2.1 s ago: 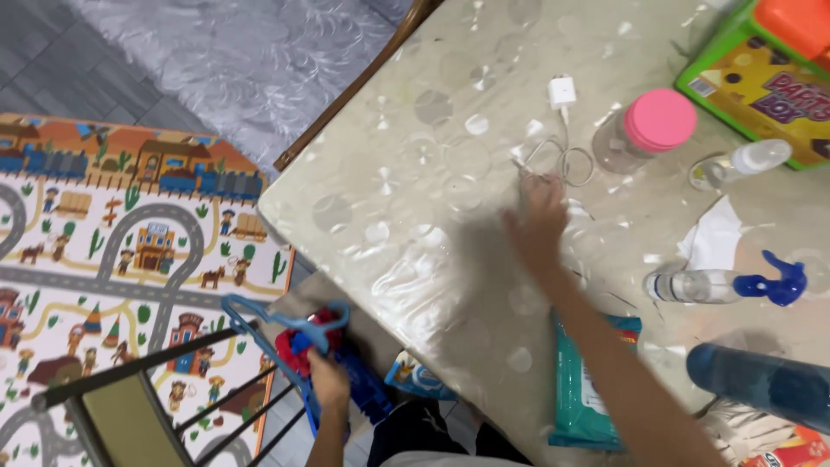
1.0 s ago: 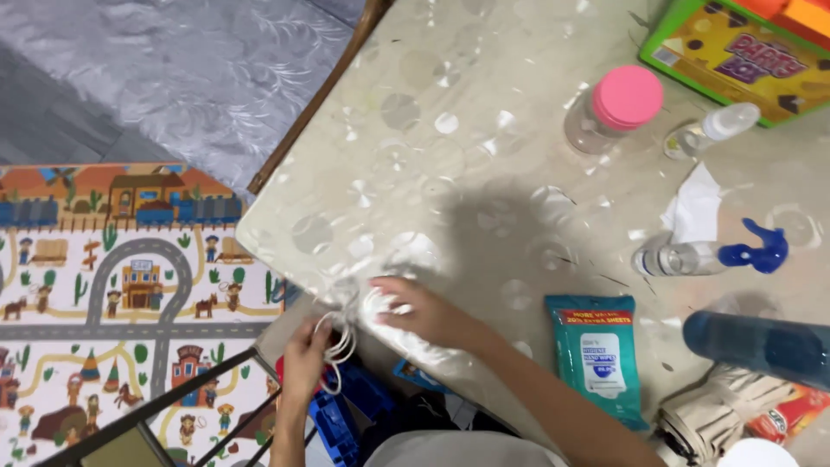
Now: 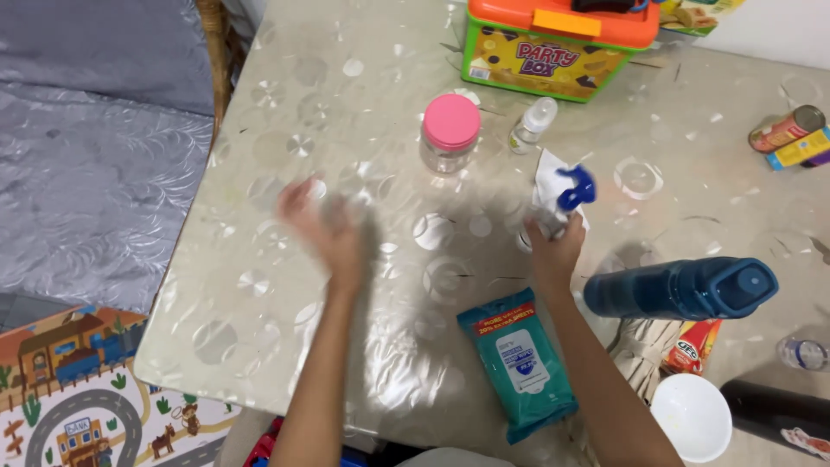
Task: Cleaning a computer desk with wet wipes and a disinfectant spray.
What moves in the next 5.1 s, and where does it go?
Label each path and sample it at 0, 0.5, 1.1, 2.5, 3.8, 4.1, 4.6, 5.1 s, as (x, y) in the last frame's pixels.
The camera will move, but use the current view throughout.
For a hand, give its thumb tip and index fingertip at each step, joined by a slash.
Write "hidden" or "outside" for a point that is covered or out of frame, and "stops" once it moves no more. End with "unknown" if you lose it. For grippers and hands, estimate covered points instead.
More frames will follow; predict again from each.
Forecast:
clear labelled spray bottle with blue trigger: (562, 208) (624, 167) (649, 198) stops
clear jar with pink lid: (450, 132) (451, 126) (263, 155) (272, 177) (272, 177) (272, 177) (275, 181) (213, 225)
white wet wipe: (550, 182) (550, 182) (564, 203) (476, 167) (481, 165) (476, 160) (458, 89) (418, 79)
small clear baby bottle: (532, 125) (532, 125) (532, 125) (583, 141) hidden hidden (620, 142) (620, 142)
left hand: (342, 203)/(307, 181) (472, 149)/(450, 91) (303, 164)/(233, 120) (578, 160)/(571, 129) (634, 123)/(623, 91) (618, 162)/(586, 102) (309, 174)/(253, 125) (248, 219)/(154, 190)
right hand: (526, 220)/(559, 209) (591, 171)/(638, 180) (544, 204)/(545, 179) (460, 180)/(460, 154) (468, 175)/(469, 151) (464, 174)/(462, 148) (437, 85)/(437, 66) (405, 95)/(396, 75)

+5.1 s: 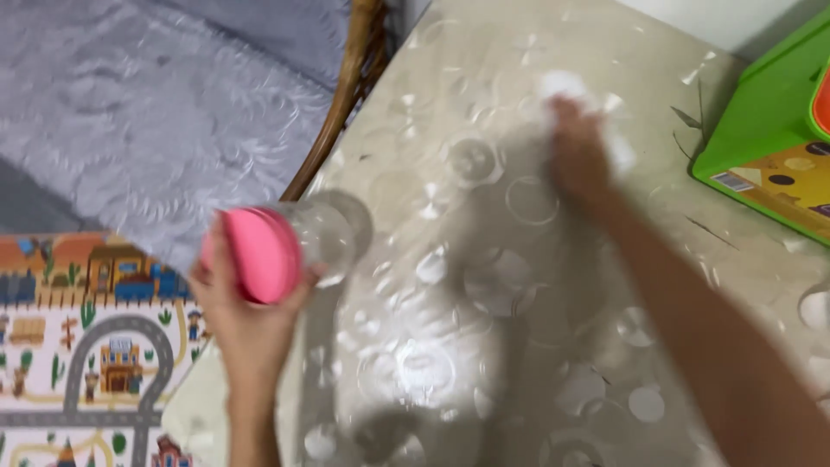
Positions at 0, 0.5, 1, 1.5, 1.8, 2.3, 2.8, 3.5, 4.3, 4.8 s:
clear jar with pink lid: (279, 249) (56, 412) (121, 318) (262, 209) (255, 218) (456, 71) (450, 108) stops
white wet wipe: (581, 119) (213, 448) (303, 300) (529, 37) outside (623, 40) (577, 167) outside outside outside
left hand: (321, 278)/(217, 221) (114, 437)/outside (182, 337)/(7, 311) (307, 232)/(198, 171) (298, 244)/(204, 183) (483, 117)/(457, 18) (435, 173)/(383, 116) outside outside outside
right hand: (556, 136)/(554, 106) (236, 443)/(197, 436) (309, 319)/(280, 303) (506, 49)/(504, 22) outside (607, 35)/(606, 15) (548, 182)/(551, 152) outside outside outside

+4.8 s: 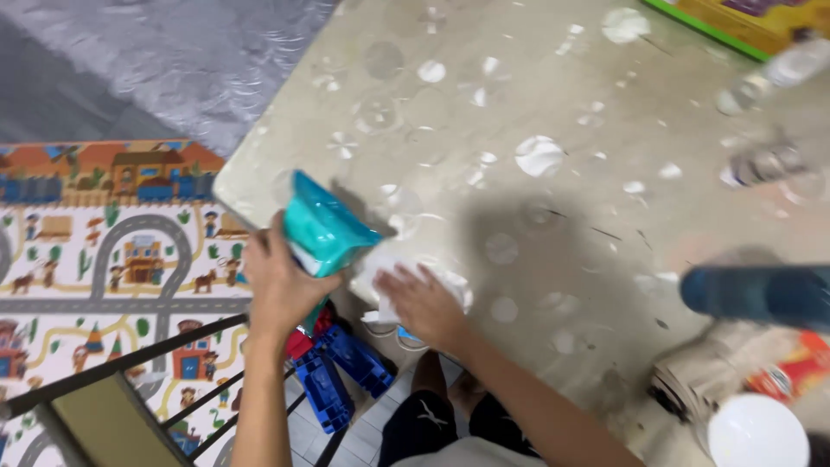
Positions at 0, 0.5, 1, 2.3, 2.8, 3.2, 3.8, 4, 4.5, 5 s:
white wet wipe: (409, 285) (576, 356) (585, 365) (578, 423) (580, 418) (569, 329) (668, 323) (751, 262) (567, 265) (611, 357)
teal wet wipes pack: (322, 236) (452, 267) stops
folded beige umbrella: (707, 367) (707, 367) (705, 373) outside outside stops
dark blue water bottle: (759, 293) (759, 293) (759, 293) (759, 293) (759, 293) (759, 293) (724, 215) (555, 124) (464, 92) (480, 136)
left hand: (342, 274)/(272, 213) (474, 314)/(469, 234) (641, 420)/(620, 364) outside (559, 462)/(574, 450) (808, 367)/(814, 281) (773, 273)/(737, 205) (592, 174)/(566, 112) (495, 131)/(454, 74) (650, 327)/(658, 301)
right hand: (396, 307)/(376, 280) (525, 355)/(538, 326) (517, 358)/(535, 328) outside outside (540, 338)/(543, 307) (630, 327)/(666, 307) (710, 247)/(754, 238) (538, 271)/(551, 242) (569, 356)/(589, 341)

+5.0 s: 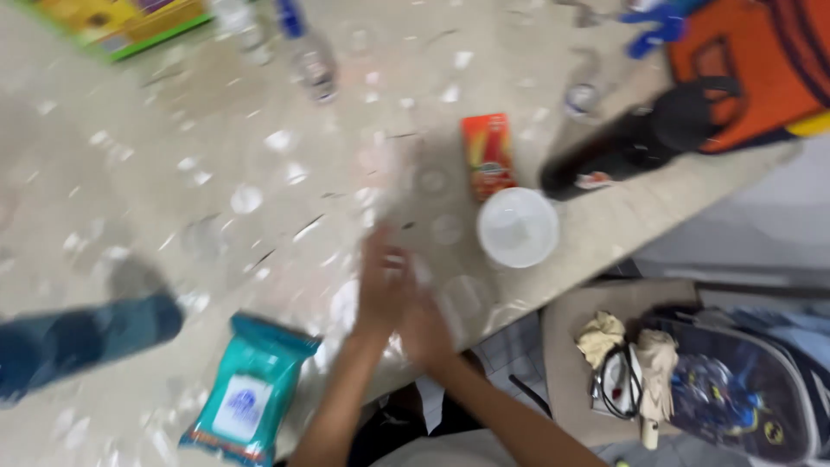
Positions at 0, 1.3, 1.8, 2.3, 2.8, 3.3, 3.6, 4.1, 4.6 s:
white wet wipe: (415, 283) (587, 227) (506, 169) (426, 111) (473, 177) (560, 222) (446, 254) (640, 136) (658, 233)
orange-red ketchup pouch: (489, 154) (489, 154) (482, 189) (398, 412) outside outside hidden hidden hidden
black flask with loop handle: (632, 143) (632, 143) (632, 143) (632, 143) (632, 143) (632, 143) (632, 119) (488, 123) (456, 110)
left hand: (385, 261)/(377, 233) (482, 185)/(454, 165) (496, 228)/(447, 184) (434, 414)/(395, 414) outside (519, 317)/(509, 299) (695, 175)/(633, 94) (570, 123)/(515, 83) (539, 129)/(475, 80)
right hand: (394, 319)/(395, 292) (561, 248)/(569, 219) (470, 236)/(461, 207) (413, 129)/(405, 98) (459, 202)/(462, 171) (532, 244)/(541, 213) (449, 284)/(437, 256) (618, 164)/(611, 143) (684, 216)/(680, 202)

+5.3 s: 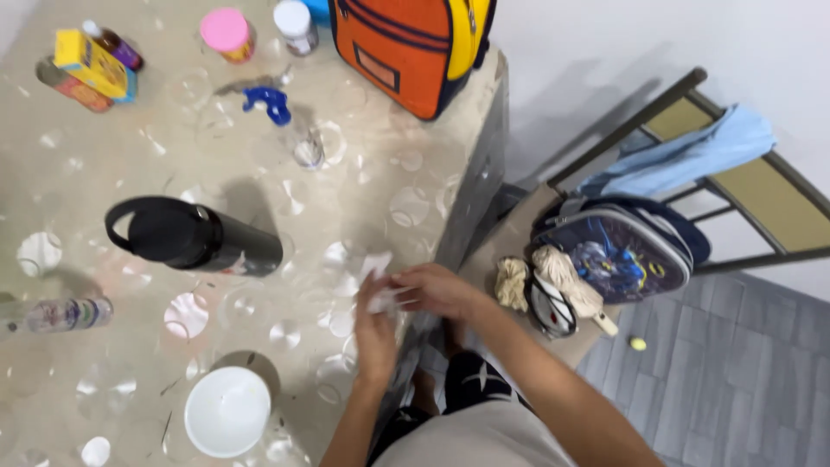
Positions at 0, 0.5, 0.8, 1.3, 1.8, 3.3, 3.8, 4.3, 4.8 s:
white wet wipe: (379, 284) (371, 299) (405, 283) (442, 278) (548, 297) (392, 234) (392, 234) hidden hidden
orange and yellow backpack: (412, 49) (412, 4) (447, 24) (612, 251) (642, 256) hidden hidden hidden hidden
small red-labelled tin can: (74, 87) (74, 87) (74, 87) (74, 87) (74, 87) (74, 87) (74, 87) (59, 71) hidden
small yellow Nutrilin box: (95, 66) (95, 66) (95, 66) (95, 66) (95, 66) (95, 66) (95, 66) (95, 57) (53, 147)
left hand: (383, 308)/(382, 275) (363, 292)/(366, 282) (406, 266)/(411, 257) (488, 250)/(480, 244) (607, 273)/(600, 236) (119, 237)/(109, 227) (118, 130)/(88, 117) (144, 71)/(58, 58) (71, 153)/(29, 141)
right hand: (404, 264)/(399, 266) (418, 11)/outside (469, 31)/(484, 13) (623, 248)/(638, 240) (663, 293)/(686, 277) (335, 76)/(333, 52) (309, 60)/(293, 29) (198, 38)/outside (137, 62)/(94, 34)

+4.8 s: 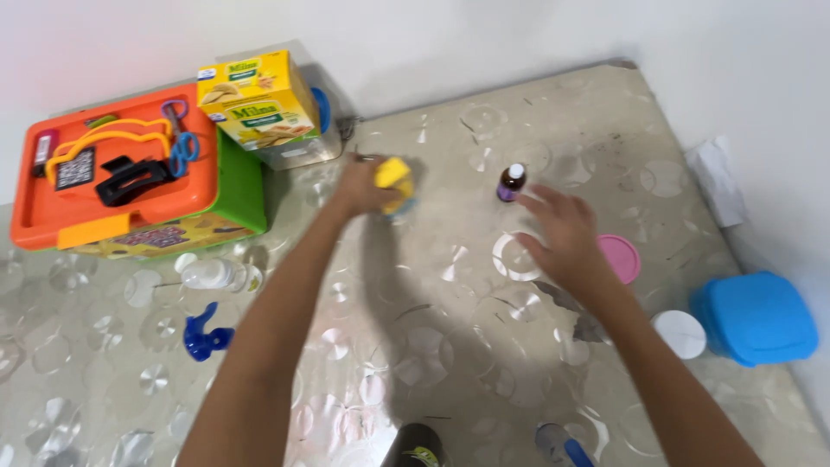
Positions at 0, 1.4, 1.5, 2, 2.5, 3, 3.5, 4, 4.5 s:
small yellow Nutrilin box: (394, 184) (311, 165) (311, 165) (305, 175) (303, 180) (296, 171) stops
small purple medicine bottle with white cap: (511, 183) (486, 179) (465, 176) (352, 178) (317, 183) (332, 186) (332, 186) (332, 186) (343, 181)
small tub with pink lid: (613, 259) (613, 259) (613, 259) (613, 259) (613, 259) (613, 259) (623, 273) (473, 221) (427, 198)
square container with blue lid: (755, 319) (755, 319) (755, 319) (755, 319) (755, 319) (755, 319) (709, 281) (532, 198) (520, 193)
left hand: (398, 199)/(388, 164) (281, 194)/(276, 160) (281, 198)/(274, 161) (285, 176)/(285, 162) (282, 179)/(282, 169) (364, 212)/(362, 197) (612, 289)/(644, 258) (461, 246)/(469, 189) (335, 176)/(336, 173)
right hand: (518, 239)/(516, 199) (495, 178)/(491, 163) (471, 176)/(469, 161) (369, 173)/(359, 162) (343, 184)/(331, 161) (726, 270)/(750, 250) (718, 302)/(775, 286) (545, 215)/(576, 177) (441, 220)/(434, 204)

